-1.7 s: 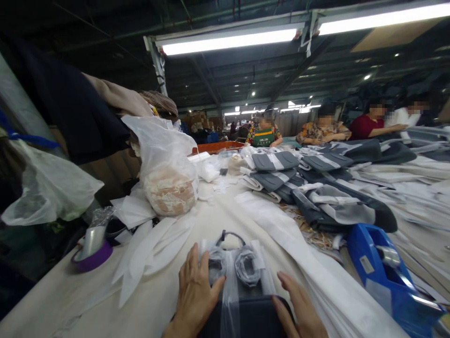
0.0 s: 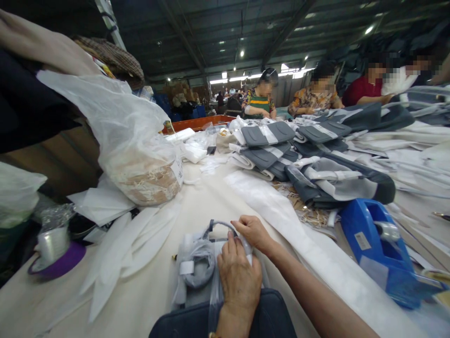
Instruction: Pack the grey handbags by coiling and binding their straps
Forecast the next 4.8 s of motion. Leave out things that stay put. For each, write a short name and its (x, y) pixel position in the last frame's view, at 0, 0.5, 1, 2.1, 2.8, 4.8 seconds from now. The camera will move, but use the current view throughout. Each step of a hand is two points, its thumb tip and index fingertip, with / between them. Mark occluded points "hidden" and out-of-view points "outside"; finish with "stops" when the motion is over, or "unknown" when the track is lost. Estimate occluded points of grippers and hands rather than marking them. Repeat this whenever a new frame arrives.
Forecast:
grey handbag with wrapped straps: (218, 305) (228, 302) (234, 300) (232, 303) (229, 298) hidden
left hand: (245, 255)/(237, 237) (194, 258)/(184, 244) unknown
right hand: (231, 220)/(241, 232) (205, 227)/(210, 232) (183, 241)/(187, 239) (181, 239)/(189, 239) (184, 230)/(190, 232) (315, 211)/(318, 212)

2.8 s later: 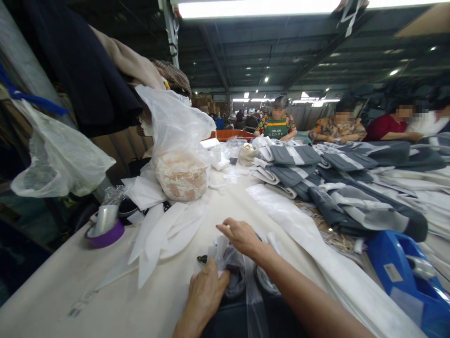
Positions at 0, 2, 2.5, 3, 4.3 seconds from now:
small brown hang tag with string: hidden hidden hidden (409, 234) (371, 278)
right hand: (225, 226)/(226, 230) (345, 236)/(347, 238) (359, 225)/(366, 235) (420, 233)/(421, 238) (383, 280)/(383, 282)

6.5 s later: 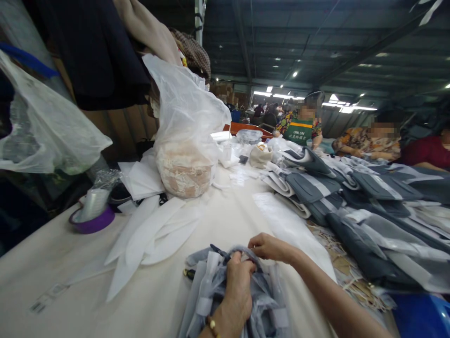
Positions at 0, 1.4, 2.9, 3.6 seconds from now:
grey handbag with wrapped straps: (232, 315) outside outside outside
right hand: (255, 255)/(251, 260) (274, 253)/(265, 257) (267, 295)/(259, 271) (262, 312)/(254, 266)

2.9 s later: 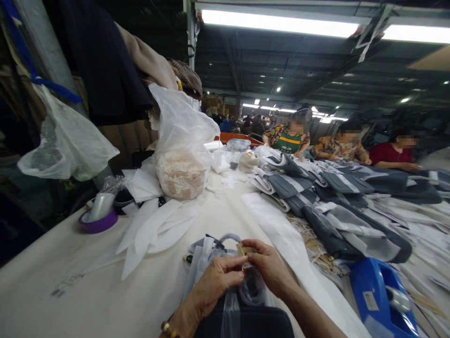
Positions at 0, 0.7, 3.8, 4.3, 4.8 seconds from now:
grey handbag with wrapped straps: (236, 310) (236, 310) (321, 153) (310, 166) (310, 163)
left hand: (243, 276)/(252, 267) (245, 255)/(248, 251) (305, 144)/(301, 143) (305, 155)/(296, 159) (326, 217)/(320, 221)
right hand: (246, 256)/(241, 244) (242, 267)/(238, 242) (352, 147)/(351, 150) (340, 176)/(342, 174) (356, 219)/(357, 219)

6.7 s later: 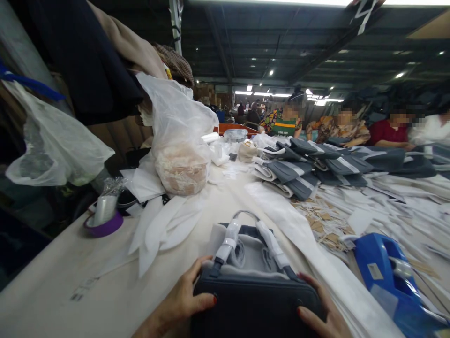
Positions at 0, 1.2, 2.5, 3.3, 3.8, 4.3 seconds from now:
grey handbag with wrapped straps: (253, 291) (256, 285) (252, 288) (254, 283) (252, 273) (257, 269)
left hand: (213, 295)/(213, 257) (228, 282)/(217, 270) (264, 247)/(258, 250) (267, 259)/(270, 257) (260, 253)/(264, 254) (265, 257)/(263, 254)

